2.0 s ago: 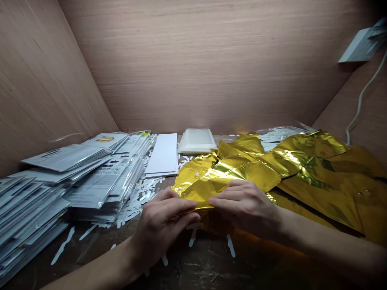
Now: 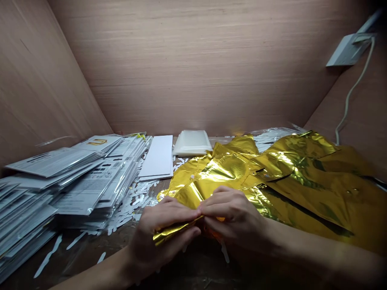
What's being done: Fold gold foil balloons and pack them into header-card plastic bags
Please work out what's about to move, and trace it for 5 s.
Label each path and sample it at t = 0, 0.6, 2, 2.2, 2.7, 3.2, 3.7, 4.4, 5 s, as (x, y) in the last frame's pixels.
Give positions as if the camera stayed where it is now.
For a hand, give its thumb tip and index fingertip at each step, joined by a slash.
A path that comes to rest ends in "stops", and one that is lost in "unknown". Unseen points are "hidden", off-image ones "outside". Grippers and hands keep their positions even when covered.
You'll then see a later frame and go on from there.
gold foil balloon: (187, 219) (211, 209) (212, 202) (209, 201) (214, 194) (211, 192) (214, 190) (203, 198) (204, 206)
left hand: (194, 226)/(203, 219) (201, 270)/(225, 265) (188, 271)/(206, 264) (183, 259)/(202, 253) (212, 218)/(210, 195) (212, 196)/(212, 183) (214, 226)/(219, 202) (186, 219)/(205, 221) (192, 213)/(198, 208)
right hand: (204, 216)/(197, 225) (234, 168)/(226, 149) (235, 159)/(228, 147) (234, 160)/(224, 152) (222, 173)/(225, 173) (223, 180)/(218, 177) (220, 181)/(210, 179) (219, 193)/(212, 196) (218, 201)/(197, 196)

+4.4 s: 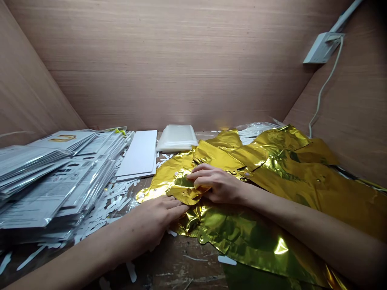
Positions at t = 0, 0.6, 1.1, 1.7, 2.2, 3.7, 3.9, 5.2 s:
gold foil balloon: (186, 196) (187, 205) (188, 205) (188, 204) (195, 191) (194, 200) (198, 198) (197, 191)
left hand: (167, 220)/(188, 220) (174, 213)/(180, 208) (167, 214)/(187, 209) (174, 207)/(187, 207) (187, 180)/(190, 181) (189, 199)/(194, 182) (196, 207)/(198, 182) (144, 179)/(146, 168)
right hand: (203, 189)/(195, 194) (201, 198)/(180, 195) (197, 193)/(184, 195) (196, 201)/(190, 201) (200, 197)/(208, 201) unknown

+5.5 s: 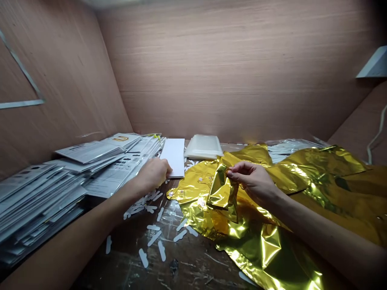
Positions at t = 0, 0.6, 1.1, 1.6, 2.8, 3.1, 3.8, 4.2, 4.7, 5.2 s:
gold foil balloon: (223, 192) (226, 195) (235, 211) (217, 224) (215, 225) (216, 224) (216, 224) (218, 228) (220, 231) (220, 232)
white printed header card: (174, 155) (175, 155) (201, 195) (195, 192) (196, 195) (196, 194) (197, 193) (198, 188) (210, 195) (210, 191)
left hand: (167, 177)/(169, 178) (166, 174)/(169, 173) (220, 236)/(213, 250) (226, 241)/(220, 237) (217, 245)/(211, 216) (221, 249)/(212, 213) (223, 251)/(213, 214) (224, 251)/(216, 216) (216, 254)/(218, 220) (218, 255)/(217, 219)
right hand: (229, 174)/(233, 171) (227, 177)/(231, 174) (227, 187)/(229, 181) (210, 205)/(209, 207) (210, 203)/(207, 200) (209, 203)/(206, 198) (212, 199)/(209, 179) (216, 188)/(213, 189) (217, 190)/(214, 193) (220, 191)/(218, 194)

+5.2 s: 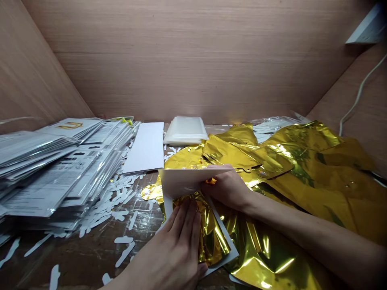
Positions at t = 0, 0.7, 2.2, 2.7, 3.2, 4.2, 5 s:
white printed header card: (193, 185) (199, 237) (189, 173) (189, 192) (227, 134) hidden (199, 160)
clear plastic bag: hidden hidden hidden hidden (187, 126) (179, 126) (166, 122)
left hand: (206, 258)/(203, 214) (204, 265)/(230, 244) (167, 162)/(170, 168) (145, 206)/(160, 200) (179, 131)/(169, 139) (166, 125)/(162, 124) (162, 113)/(162, 115)
right hand: (205, 182)/(203, 186) (205, 225)/(209, 208) (205, 169)/(211, 182) (210, 177)/(213, 187) (230, 138)/(230, 146) unknown

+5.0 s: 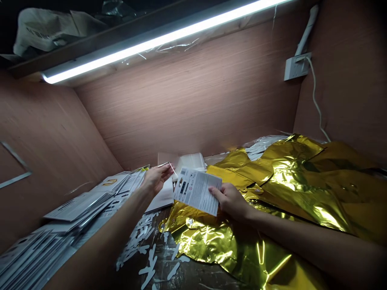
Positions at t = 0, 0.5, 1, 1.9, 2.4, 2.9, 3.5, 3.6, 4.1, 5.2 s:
white printed header card: (197, 191) (194, 207) (197, 195) (197, 192) (194, 192) (183, 190) (180, 191) (180, 191) (179, 190) (212, 225)
clear plastic bag: (172, 166) (169, 176) (161, 173) (170, 175) (172, 180) (178, 188) (180, 191) (180, 191) (180, 189) (213, 229)
left hand: (168, 161)/(169, 161) (166, 181)/(164, 180) (169, 185)/(170, 181) (176, 189)/(176, 183) (174, 187)/(176, 184) (178, 190)/(179, 187) (185, 194)/(188, 192) (187, 194)/(190, 194) (179, 189)/(180, 186) (209, 211)/(214, 212)
right hand: (208, 188)/(215, 202) (203, 200)/(215, 209) (207, 190)/(215, 204) (203, 195)/(205, 203) (201, 196)/(205, 208) (200, 193)/(204, 204) (196, 196)/(201, 207) (194, 196)/(201, 207) (196, 195)/(202, 206) (242, 155)/(244, 151)

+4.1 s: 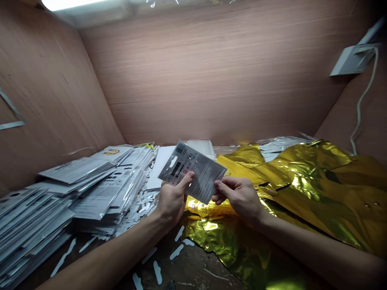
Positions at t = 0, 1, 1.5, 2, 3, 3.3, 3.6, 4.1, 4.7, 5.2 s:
white printed header card: (193, 172) (224, 215) (224, 212) (261, 219) (199, 186) (199, 188) (201, 189) (202, 193) (198, 185) (183, 200)
clear plastic bag: (193, 172) (226, 219) (225, 216) (263, 222) (201, 189) (202, 190) (203, 191) (205, 195) (200, 187) (184, 203)
white straw: hidden hidden (268, 132) (255, 104) (262, 179) (262, 174) (259, 172) (264, 196) (249, 187) (239, 226)
white straw: hidden hidden hidden (244, 116) (232, 164) stops
left hand: (194, 172)/(192, 169) (225, 201)/(227, 203) (221, 198)/(223, 197) (261, 203)/(264, 201) (190, 175)/(198, 176) (190, 176)/(198, 176) (193, 181)/(199, 180) (195, 183)/(202, 184) (195, 184)/(198, 182) (180, 220)/(199, 177)
right hand: (213, 181)/(215, 194) (256, 150)/(258, 147) (264, 137)/(267, 134) (253, 109)/(252, 108) (249, 192)/(251, 183) (248, 186)/(249, 176) (241, 177)/(243, 173) (295, 224)/(266, 192) (267, 203)/(255, 188) (264, 224)/(254, 226)

